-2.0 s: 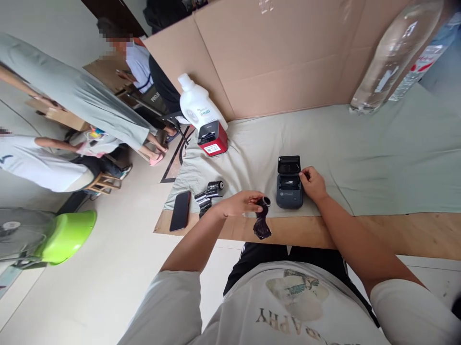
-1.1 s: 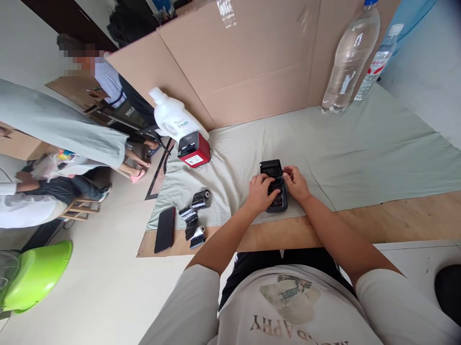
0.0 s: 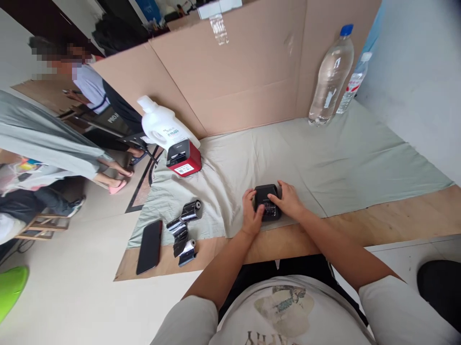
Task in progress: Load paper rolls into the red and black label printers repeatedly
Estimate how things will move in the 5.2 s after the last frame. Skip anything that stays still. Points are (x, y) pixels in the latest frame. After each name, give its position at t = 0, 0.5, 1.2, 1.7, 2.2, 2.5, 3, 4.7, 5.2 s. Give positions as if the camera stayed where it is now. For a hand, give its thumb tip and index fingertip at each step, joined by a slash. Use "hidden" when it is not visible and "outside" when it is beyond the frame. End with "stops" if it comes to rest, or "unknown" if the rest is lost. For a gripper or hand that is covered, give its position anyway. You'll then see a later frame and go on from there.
black label printer: (267, 202) (267, 194) (320, 132) (323, 134) stops
red label printer: (184, 158) (184, 158) (184, 158) (184, 158) (184, 156) (185, 158) (256, 179) (261, 191) (259, 191)
left hand: (260, 203)/(256, 192) (251, 198)/(254, 199) (263, 203)/(266, 206) (270, 208)/(269, 205) (194, 156)/(163, 154) (194, 157)/(167, 158) (258, 183)/(230, 168) (238, 195)/(248, 184) (247, 196)/(245, 175)
right hand: (267, 195)/(274, 179) (266, 208)/(266, 182) (312, 142)/(324, 129) (287, 183)/(294, 171) stops

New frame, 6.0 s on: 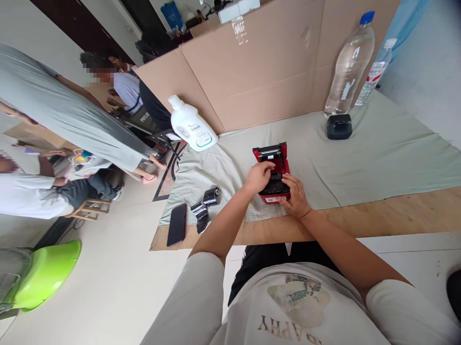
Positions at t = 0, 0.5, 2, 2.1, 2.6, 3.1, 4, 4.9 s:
red label printer: (274, 177) (274, 177) (270, 179) (270, 179) (272, 168) (273, 171) (273, 176) (274, 179)
black paper roll with white core: (200, 213) (200, 213) (199, 216) (199, 206) (269, 195) (275, 175) hidden hidden
black paper roll with long tail: (274, 178) (275, 173) (219, 217) stops
left hand: (268, 172)/(274, 167) (274, 177)/(276, 171) (196, 211)/(198, 200) (197, 210)/(199, 199) (271, 196)/(273, 184) (277, 179)/(279, 173) (265, 173)/(269, 166) (253, 186)/(256, 176)
right hand: (277, 196)/(279, 179) (279, 196)/(284, 177) (280, 195)/(282, 179) (279, 196)/(281, 179) (277, 211)/(268, 206) (277, 193)/(272, 188) (274, 196)/(273, 184) (296, 175)/(293, 168)

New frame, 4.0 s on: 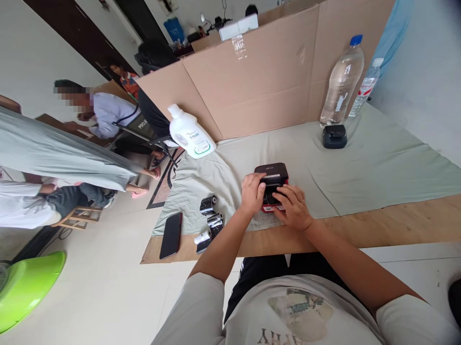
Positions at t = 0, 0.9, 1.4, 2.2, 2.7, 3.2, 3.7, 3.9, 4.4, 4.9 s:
black label printer: (334, 136) (334, 136) (334, 136) (334, 136) (334, 136) (331, 133) (302, 152) (270, 180) (268, 193) (269, 191)
red label printer: (272, 186) (273, 188) (264, 185) (207, 156) stops
left hand: (264, 183)/(267, 175) (251, 195)/(254, 185) (249, 186)/(249, 179) (195, 160)/(197, 161) (272, 200)/(271, 190) (270, 200)/(270, 190) (267, 194)/(267, 187) (255, 189)/(257, 179) stops
right hand: (273, 205)/(272, 194) (294, 184)/(291, 177) (283, 194)/(280, 183) (279, 198)/(275, 193) (279, 217)/(278, 201) (317, 142)/(332, 129) (300, 158)/(308, 144) (272, 192)/(276, 171) (269, 190)/(270, 176) (267, 195)/(276, 173)

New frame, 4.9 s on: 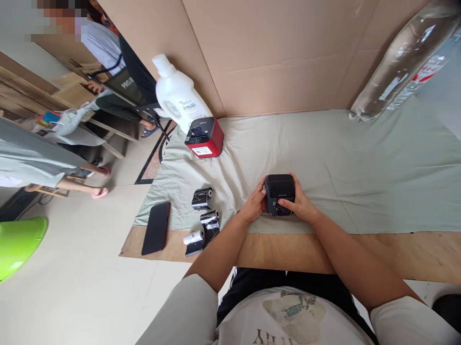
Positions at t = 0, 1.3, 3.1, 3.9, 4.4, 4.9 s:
black label printer: (279, 194) (286, 203) (285, 204) (287, 204) stops
black paper roll with dark core: hidden (286, 209) (181, 230) (175, 230) stops
black paper roll with long tail: (210, 223) (210, 223) (210, 223) (276, 226) (286, 209) (286, 207)
left hand: (266, 188)/(268, 175) (273, 197)/(276, 196) (188, 230)/(186, 219) (270, 221)/(271, 208) (286, 202)/(292, 194) (291, 196)/(289, 196)
right hand: (278, 199)/(289, 171) (293, 179)/(290, 182) (292, 180)/(292, 181) (292, 182)/(290, 182) (292, 181)/(289, 182) (295, 179)/(289, 178)

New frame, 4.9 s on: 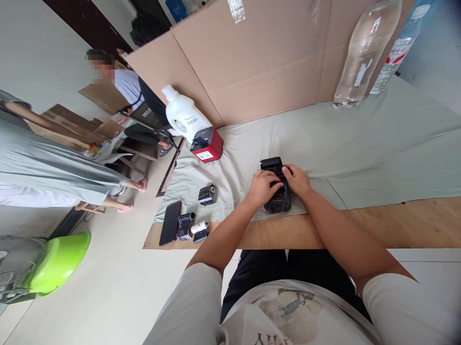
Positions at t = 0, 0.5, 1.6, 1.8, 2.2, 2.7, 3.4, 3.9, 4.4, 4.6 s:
black label printer: (277, 187) (276, 195) (276, 191) (271, 186) (272, 170) (349, 116) stops
red label printer: (207, 145) (207, 145) (207, 145) (207, 145) (207, 145) (207, 145) (207, 145) (207, 145) (262, 162) (272, 168)
left hand: (279, 182)/(278, 182) (267, 181)/(265, 178) (271, 187)/(267, 172) (263, 180)/(259, 171) (259, 177)/(260, 171) (276, 190)/(279, 189) (249, 170)/(245, 164) (215, 146)/(195, 143) (263, 169)/(241, 150) (281, 182)/(254, 162)
right hand: (283, 167)/(280, 169) (280, 173)/(285, 180) (272, 186)/(275, 171) (272, 177)/(275, 167) (280, 162)/(279, 171) (358, 111)/(354, 118) (277, 179)/(276, 181) (277, 181)/(276, 184) (281, 176)/(282, 176) (285, 177)/(287, 179)

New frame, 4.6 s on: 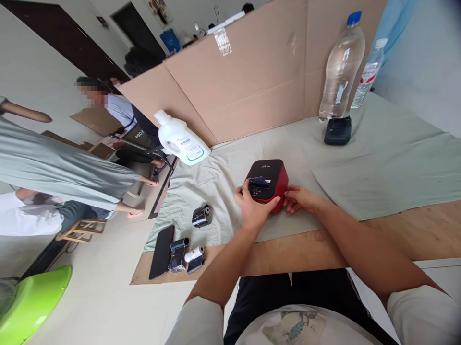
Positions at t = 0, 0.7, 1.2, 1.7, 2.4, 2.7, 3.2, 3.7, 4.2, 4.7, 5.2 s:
black paper roll with white core: hidden hidden hidden (265, 189) (268, 188) (225, 224) (178, 236) (187, 237) stops
glossy black paper roll: (202, 216) (202, 216) (202, 216) (202, 216) (202, 216) (202, 216) (202, 216) (204, 215) (259, 199) (269, 190) (266, 189)
left hand: (277, 199)/(248, 180) (248, 199)/(243, 186) (254, 197)/(242, 176) (248, 190)/(247, 183) (266, 190)/(269, 181) (222, 203)/(222, 190) (188, 223)/(190, 214) (202, 219)/(207, 210) (256, 203)/(260, 189) (267, 194)/(271, 186) (267, 193)/(272, 188)
right hand: (280, 193)/(283, 195) (283, 189)/(278, 179) (270, 211)/(273, 206) (284, 197)/(281, 193) (292, 182)/(287, 188) (291, 182)/(287, 187) (290, 181)/(287, 188) (290, 181)/(287, 188) (289, 181)/(287, 189) (284, 194)/(280, 187) (273, 213)/(270, 201)

